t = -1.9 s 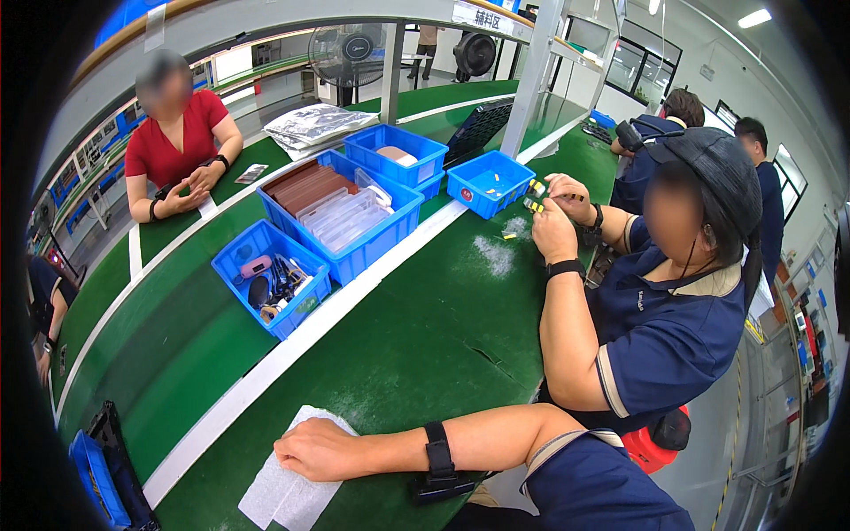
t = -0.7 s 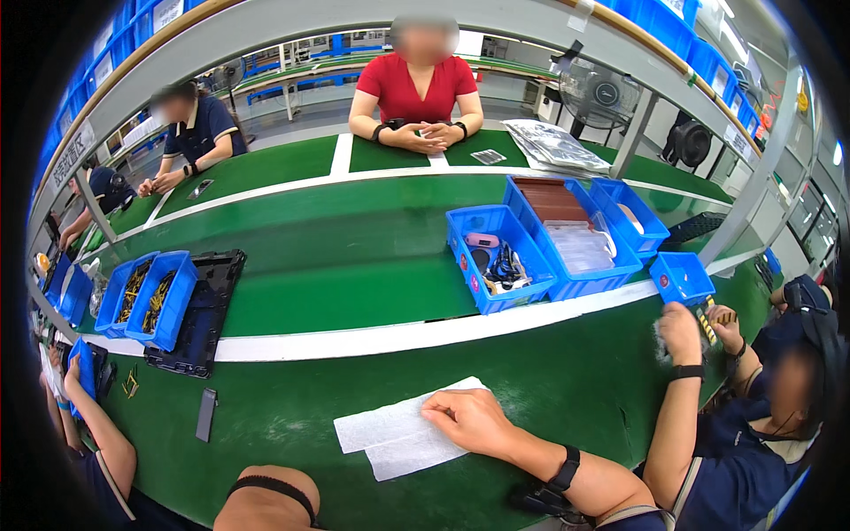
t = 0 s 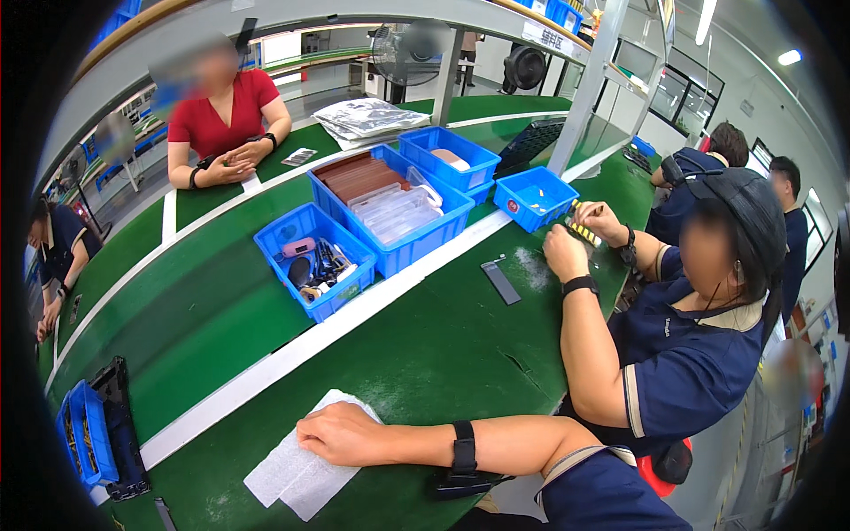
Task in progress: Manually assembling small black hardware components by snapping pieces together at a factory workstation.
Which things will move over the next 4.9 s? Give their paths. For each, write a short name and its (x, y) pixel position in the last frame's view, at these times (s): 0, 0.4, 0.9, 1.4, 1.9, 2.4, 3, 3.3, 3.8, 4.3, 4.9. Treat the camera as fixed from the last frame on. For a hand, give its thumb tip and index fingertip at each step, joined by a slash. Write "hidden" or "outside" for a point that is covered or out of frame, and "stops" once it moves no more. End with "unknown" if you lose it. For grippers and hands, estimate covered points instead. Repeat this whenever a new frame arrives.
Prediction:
flat black rectangular battery: (501, 281) (501, 281) (501, 281) (496, 278) (493, 277) (500, 277) (367, 416) (316, 416) (219, 426) (211, 429) (207, 427)
right hand: (308, 442)/(314, 442) (306, 441)/(312, 443) (305, 443)/(312, 444) (442, 282)/(453, 276) (488, 283)/(509, 275) (484, 277)/(492, 272) (309, 383)/(315, 366) (310, 370)/(313, 372) (328, 378)/(322, 385) (331, 373)/(327, 381) (333, 371)/(325, 378)

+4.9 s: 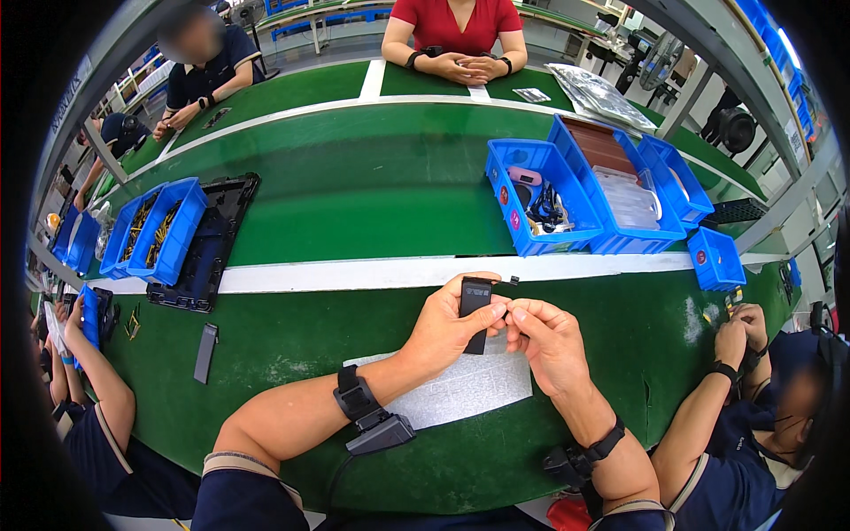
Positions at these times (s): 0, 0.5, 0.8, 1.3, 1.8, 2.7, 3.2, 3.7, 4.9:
flat black rectangular battery: (474, 316) (467, 316) (468, 321) (470, 329) (508, 349) (536, 354) (535, 357) (542, 349) (542, 351)
right hand: (519, 308)/(506, 310) (519, 310)/(506, 307) (518, 308)/(504, 303) (542, 299)/(533, 307) (533, 318)/(535, 304) (539, 319)/(536, 318) (535, 327)/(536, 328) (543, 324)/(543, 319) (544, 321)/(542, 317)

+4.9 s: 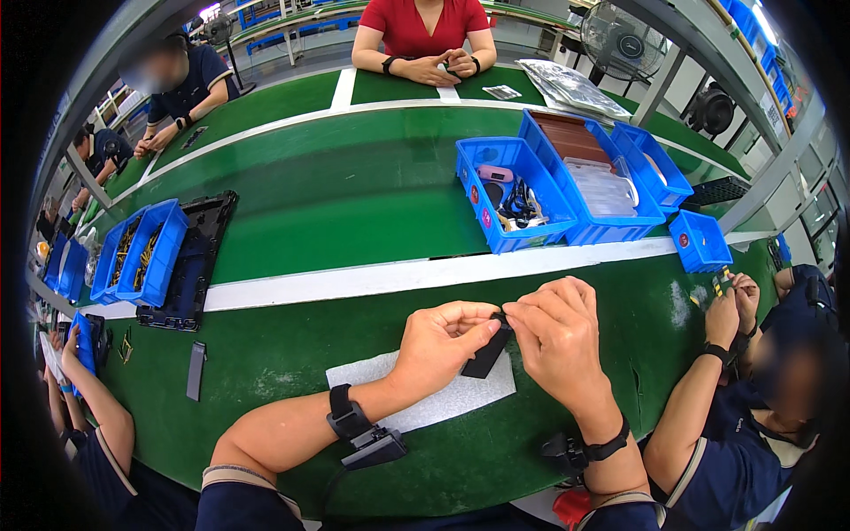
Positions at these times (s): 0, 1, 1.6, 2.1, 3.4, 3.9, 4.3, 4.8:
flat black rectangular battery: (487, 348) (486, 346) (483, 337) (481, 326) (483, 336) (486, 337) stops
left hand: (496, 324)/(495, 311) (493, 323)/(495, 309) (484, 310)/(488, 303) (470, 297)/(476, 292) (484, 310)/(488, 303) (491, 315)/(494, 301) (492, 318)/(494, 306) (488, 318)/(490, 298)
right hand: (520, 317)/(518, 313) (522, 319)/(519, 310) (519, 313)/(521, 288) (496, 312)/(496, 300) (515, 306)/(518, 297) (514, 318)/(512, 305) stops

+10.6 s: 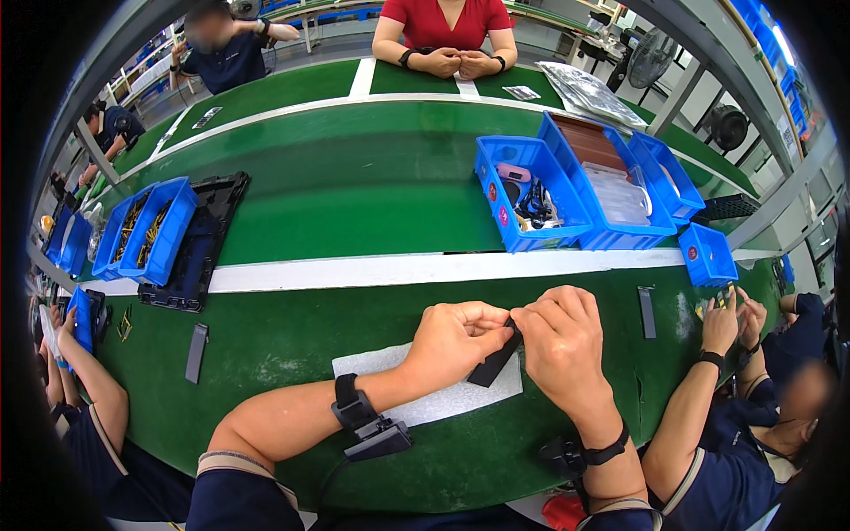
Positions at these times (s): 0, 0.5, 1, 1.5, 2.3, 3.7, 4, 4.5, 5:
flat black rectangular battery: (495, 356) (494, 360) (495, 341) (497, 343) (500, 340) (497, 328) stops
left hand: (508, 331)/(510, 321) (509, 333)/(510, 322) (503, 322)/(506, 307) (508, 325)/(510, 305) (502, 314)/(514, 298) (497, 313)/(500, 287) (492, 304)/(488, 278) (489, 296)/(485, 276) (492, 304)/(490, 284)
right hand: (525, 323)/(525, 315) (522, 327)/(523, 314) (540, 313)/(536, 308) (531, 317)/(530, 311) (529, 316)/(519, 310) (525, 315)/(526, 300) (524, 311)/(520, 295) (508, 316)/(500, 298) (510, 314)/(511, 290)

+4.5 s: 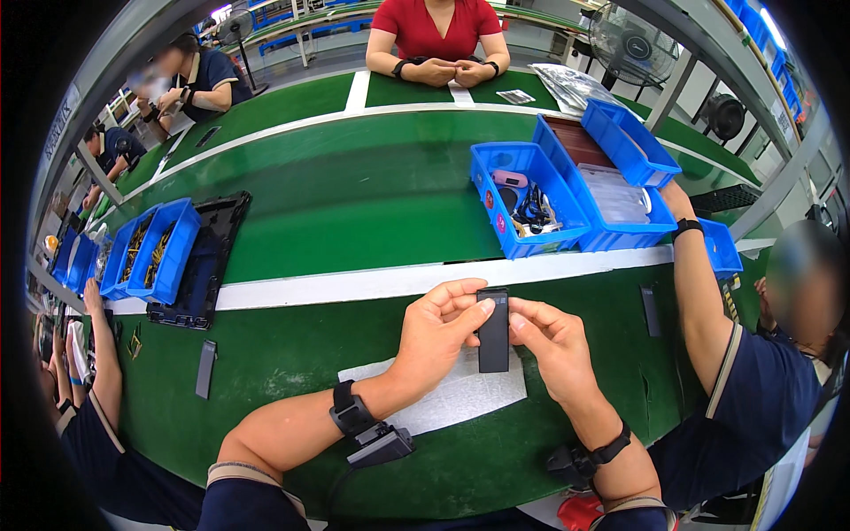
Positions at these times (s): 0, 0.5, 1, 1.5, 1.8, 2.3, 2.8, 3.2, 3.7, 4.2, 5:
flat black rectangular battery: (493, 331) (493, 333) (489, 327) (492, 335) (484, 330) (491, 334) (493, 333) (493, 331) (495, 333) (496, 332) (479, 317)
left hand: (488, 304)/(484, 285) (492, 312)/(490, 292) (487, 303)/(484, 284) (500, 316)/(503, 299) (493, 310)/(496, 292) (494, 313)/(500, 297) (495, 315)/(497, 295) (497, 317)/(497, 293) (496, 320)/(497, 293) (498, 322)/(499, 289) (481, 297)/(469, 254)
right hand: (509, 323)/(501, 306) (510, 321)/(511, 297) (507, 325)/(516, 292) (505, 319)/(509, 309) (508, 319)/(512, 309) (511, 317)/(509, 316) (514, 318)/(516, 316) (516, 318)/(519, 317) (516, 320)/(520, 320) (520, 322)/(521, 321) (530, 307)/(527, 304)

